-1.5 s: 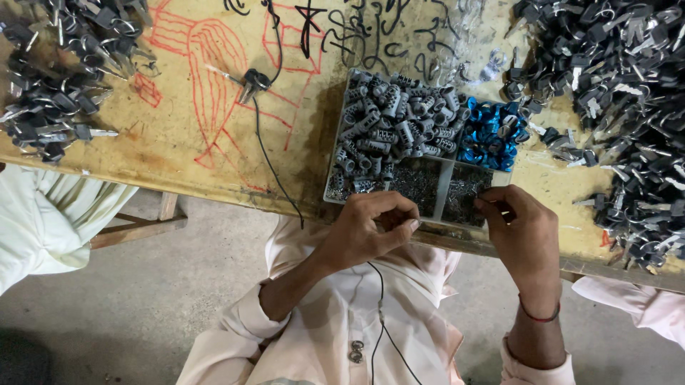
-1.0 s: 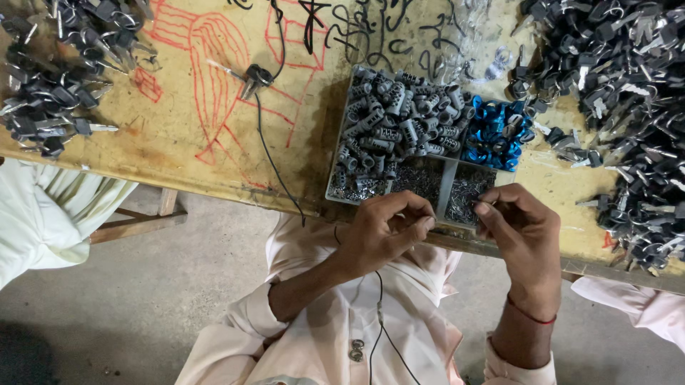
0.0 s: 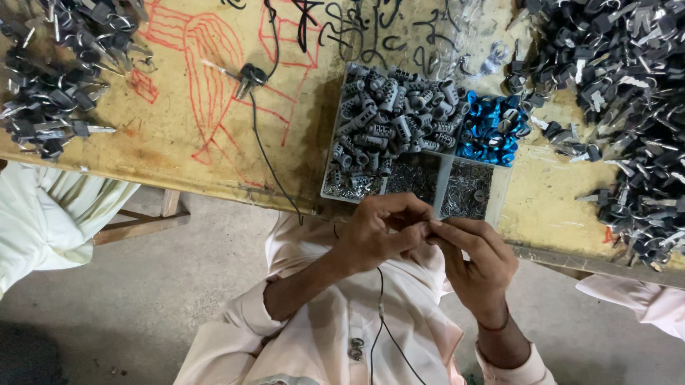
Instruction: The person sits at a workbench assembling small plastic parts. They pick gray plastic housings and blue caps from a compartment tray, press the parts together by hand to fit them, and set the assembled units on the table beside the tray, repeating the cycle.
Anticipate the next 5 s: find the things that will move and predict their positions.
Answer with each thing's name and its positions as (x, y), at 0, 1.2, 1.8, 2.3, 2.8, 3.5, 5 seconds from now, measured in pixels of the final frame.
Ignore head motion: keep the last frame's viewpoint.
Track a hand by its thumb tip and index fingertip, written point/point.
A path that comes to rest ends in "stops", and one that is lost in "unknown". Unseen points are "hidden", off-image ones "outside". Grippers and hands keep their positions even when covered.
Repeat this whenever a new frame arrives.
gray plastic lock cylinder: hidden hidden (442, 215) (422, 220) (426, 229) (430, 234) (432, 241)
left hand: (427, 231)/(433, 225) (415, 224)/(420, 224) (416, 226)/(423, 222) (417, 223)/(408, 222) (418, 235)/(407, 232) (418, 237)/(422, 219) (414, 251)/(423, 235)
right hand: (436, 235)/(446, 224) (455, 137)/(466, 126) (438, 225)/(442, 203) (439, 223)/(427, 206) (437, 234)/(428, 217) (424, 250)/(435, 217) (435, 244)/(440, 234)

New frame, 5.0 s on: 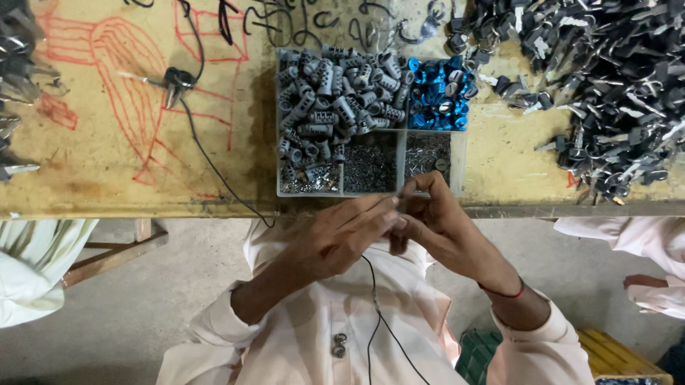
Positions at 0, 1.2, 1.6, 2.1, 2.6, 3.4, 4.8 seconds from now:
gray plastic lock cylinder: (399, 217) (378, 197) (382, 193) (389, 202) (390, 203) (392, 204) (490, 147)
blue cap: hidden (390, 198) (393, 195) (397, 200) (397, 201) (398, 202) (486, 140)
black-headed keys on a ring: (507, 88) (504, 83) (534, 94) (437, 199) (410, 224) (413, 200) (478, 129)
left hand: (382, 231)/(387, 214) (383, 204)/(389, 187) (391, 201)/(390, 186) (384, 213)/(393, 188) (403, 234)/(409, 215) (390, 214)/(391, 196) (328, 187)/(330, 176)
right hand: (404, 219)/(408, 208) (509, 81)/(517, 69) (551, 94)/(561, 96) (441, 195)/(447, 179) (421, 221)/(411, 196) (421, 219)/(426, 201) (383, 179)/(393, 166)

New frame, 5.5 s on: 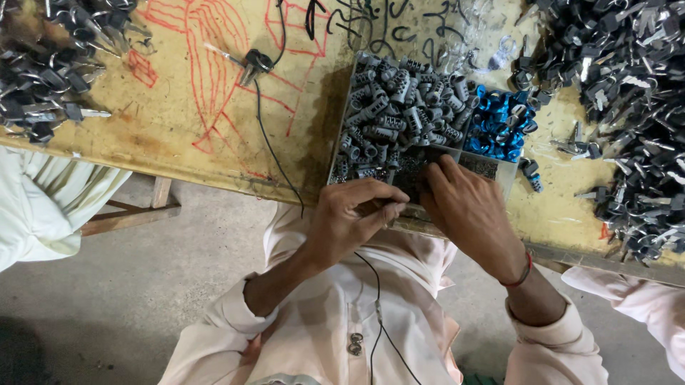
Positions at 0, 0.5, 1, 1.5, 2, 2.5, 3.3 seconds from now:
left hand: (399, 205)/(401, 196) (407, 210)/(407, 199) (419, 197)/(422, 186) (422, 208)/(428, 193) (423, 209)/(430, 194) (421, 215)/(425, 191) (423, 233)/(424, 219)
right hand: (424, 192)/(433, 182) (420, 192)/(430, 184) (450, 203)/(449, 202) (441, 197)/(440, 199) (447, 204)/(444, 203) (442, 211)/(446, 206) (437, 222)/(450, 204)

